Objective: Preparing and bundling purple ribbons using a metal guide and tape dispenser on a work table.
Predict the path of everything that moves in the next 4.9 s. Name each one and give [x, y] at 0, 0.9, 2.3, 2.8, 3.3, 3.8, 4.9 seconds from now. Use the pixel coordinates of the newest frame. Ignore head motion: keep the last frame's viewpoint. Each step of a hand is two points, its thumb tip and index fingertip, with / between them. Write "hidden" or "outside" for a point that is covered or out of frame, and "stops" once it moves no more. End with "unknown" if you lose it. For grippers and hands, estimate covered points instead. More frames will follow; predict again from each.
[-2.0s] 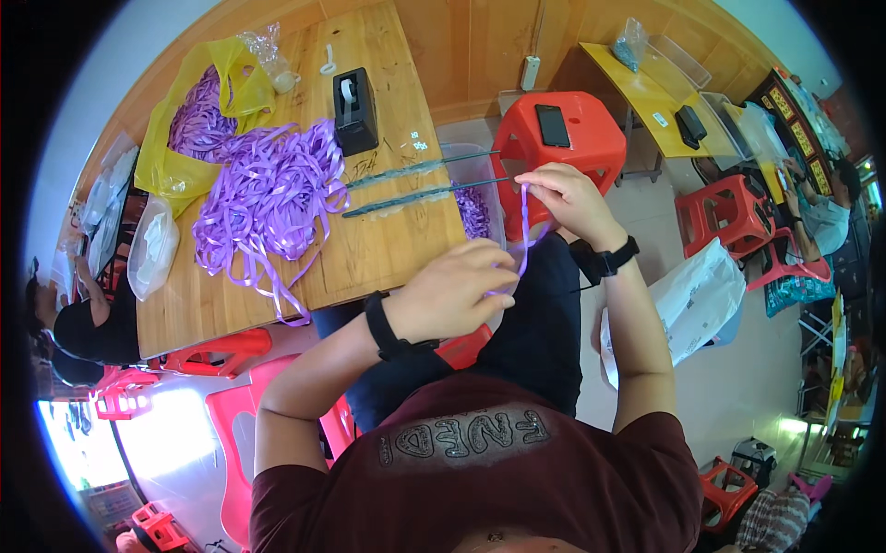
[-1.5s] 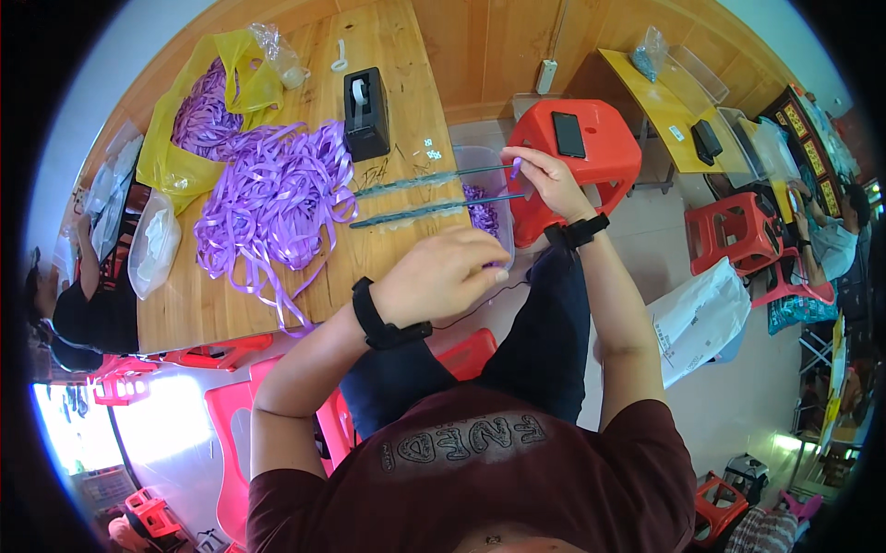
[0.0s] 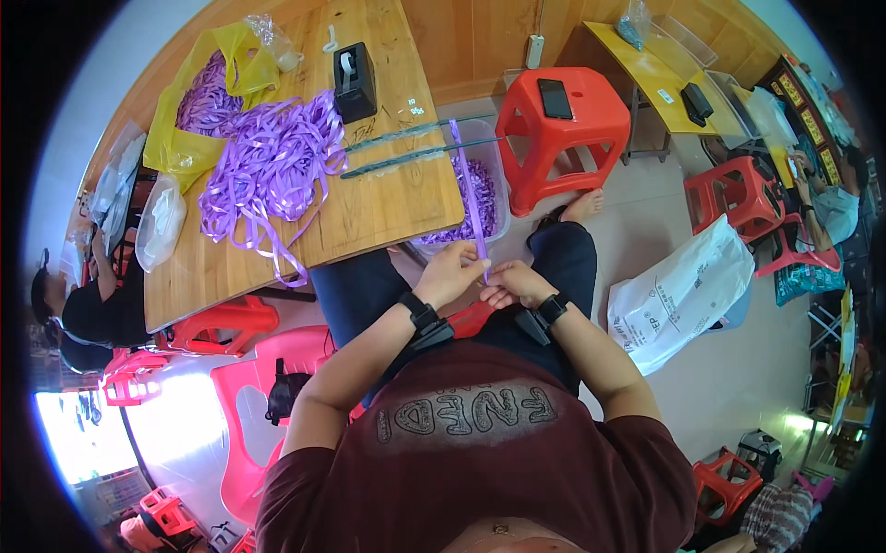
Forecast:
purple ribbon strip: [469, 196] [482, 209] [465, 160] [473, 188] [475, 198] [477, 200] [482, 218]
left hand: [483, 263]/[478, 255] [489, 274]/[492, 265] [476, 232]/[471, 229] [490, 255]/[487, 255] [495, 254]/[488, 255] [497, 254]/[493, 261] [504, 315]/[498, 322]
right hand: [486, 278]/[480, 284] [489, 292]/[493, 297] [462, 190]/[455, 187] [477, 188]/[468, 185] [465, 153]/[457, 150] [463, 149]/[460, 139] [463, 163]/[462, 168]

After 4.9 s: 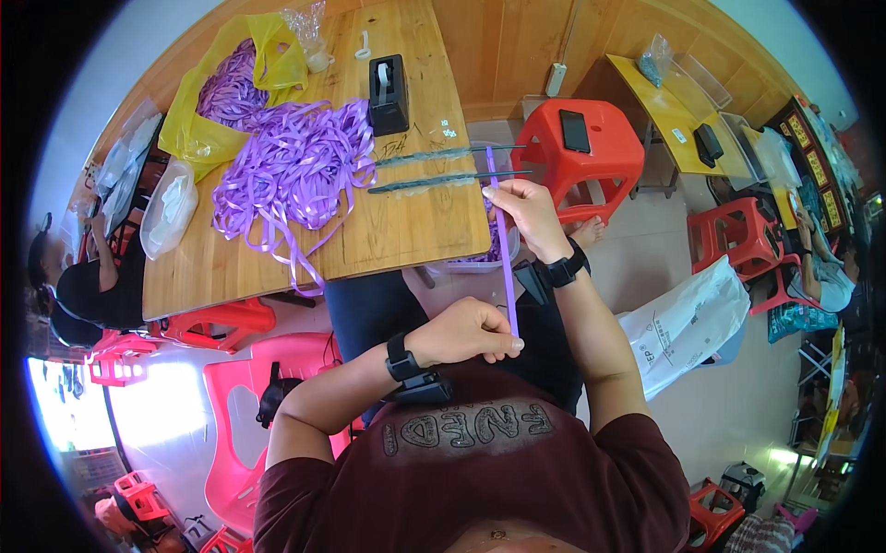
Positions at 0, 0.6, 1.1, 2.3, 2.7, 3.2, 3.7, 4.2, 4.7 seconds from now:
purple ribbon strip: [504, 249] [530, 215] [488, 148] [490, 201] [496, 201] [495, 153] [492, 157] [491, 165] [489, 164]
left hand: [519, 345]/[512, 351] [521, 243]/[534, 228] [473, 136]/[474, 136] [484, 151]/[480, 150] [483, 151]/[481, 150] [478, 139]/[474, 144] [474, 130]/[473, 137] [486, 150]/[482, 153] [482, 144]/[477, 148]
right hand: [489, 191]/[486, 196] [523, 186]/[507, 172] [484, 121]/[482, 124] [497, 265]/[493, 269] [512, 272]/[505, 264] [503, 135]/[495, 117] [488, 131]/[484, 121] [499, 162]/[485, 154] [492, 184]/[479, 192]

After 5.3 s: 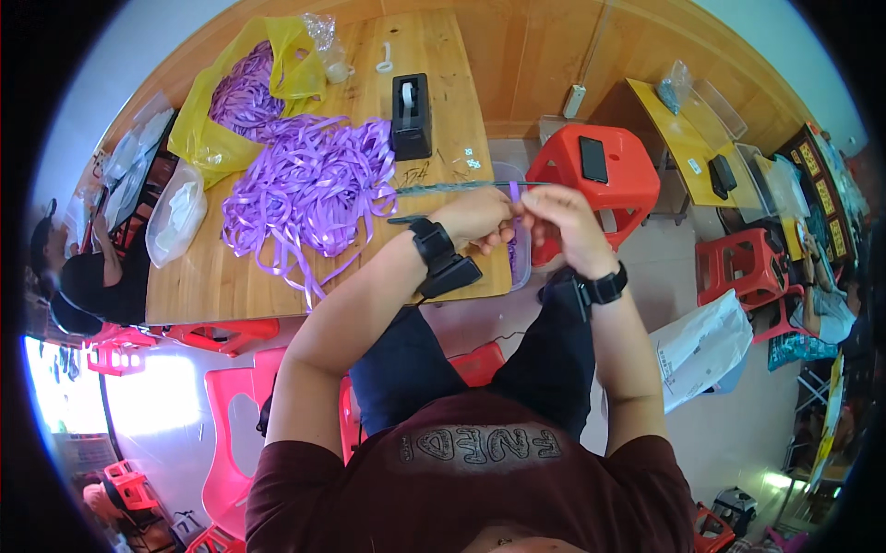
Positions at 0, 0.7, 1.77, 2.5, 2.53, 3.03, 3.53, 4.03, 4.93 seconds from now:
purple ribbon strip: [515, 194] [520, 203] [516, 201] [515, 211] [516, 211] [513, 199] stops
left hand: [519, 207]/[513, 228] [514, 224]/[515, 242] stops
right hand: [527, 197]/[519, 212] [407, 102]/[412, 108] [522, 194]/[528, 191] [513, 201]/[510, 196] [513, 201]/[508, 197] [553, 186]/[535, 201] [511, 199]/[502, 204] [518, 198]/[502, 200] [525, 189]/[520, 202]

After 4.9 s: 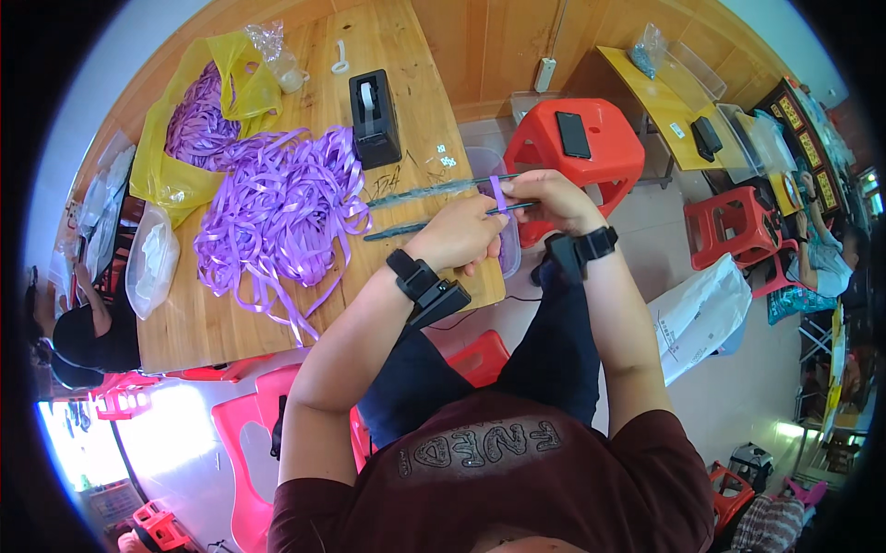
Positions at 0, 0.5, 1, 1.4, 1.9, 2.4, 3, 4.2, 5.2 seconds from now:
purple ribbon strip: [498, 194] [532, 200] hidden hidden hidden hidden hidden hidden hidden
purple ribbon strip: hidden hidden hidden hidden hidden hidden hidden [392, 238] [433, 263]
tangled handful of purple ribbons: hidden hidden hidden [262, 187] [202, 139] [214, 114] [366, 262] [300, 149] [404, 187]
left hand: [505, 221]/[502, 222] [501, 216]/[496, 202] [476, 200]/[483, 181] [264, 185]/[263, 172] [176, 126]/[179, 116] [113, 72]/[132, 64] [357, 213]/[374, 185] [241, 39]/[272, 88] [398, 203]/[405, 189]
right hand: [508, 181]/[504, 194] [529, 174]/[522, 177] [520, 190]/[516, 187] [491, 259]/[486, 252] [447, 286]/[444, 281] [449, 285]/[445, 280] [362, 294]/[364, 233] [411, 247]/[406, 229] [471, 260]/[458, 253]

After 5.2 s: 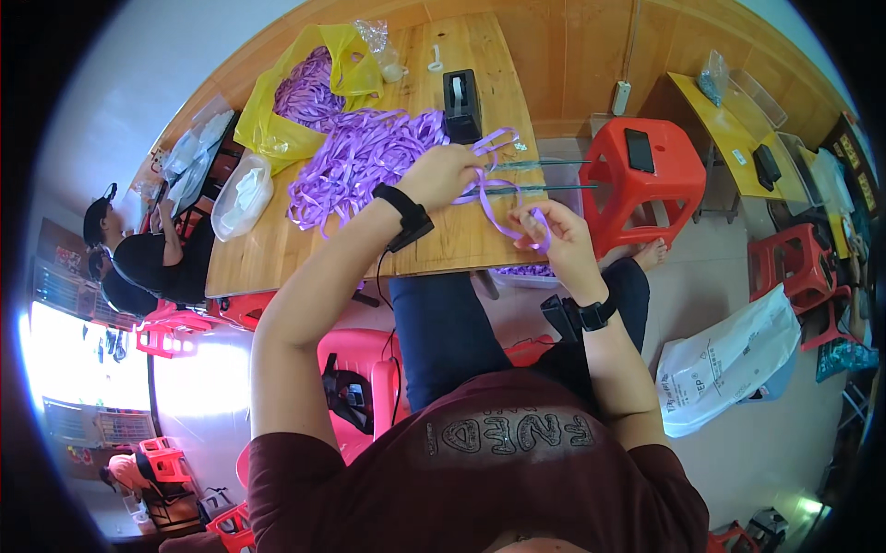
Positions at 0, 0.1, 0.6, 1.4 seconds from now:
purple ribbon strip: [498, 221] [512, 207] [527, 192] [595, 269]
tangled handful of purple ribbons: [482, 159] [460, 160] [318, 166] hidden
left hand: [475, 170]/[483, 161] [449, 143]/[455, 143] [306, 149]/[308, 146] [597, 209]/[596, 220]
right hand: [529, 215]/[520, 212] [543, 221]/[533, 219] [592, 212]/[586, 197] [642, 203]/[638, 187]

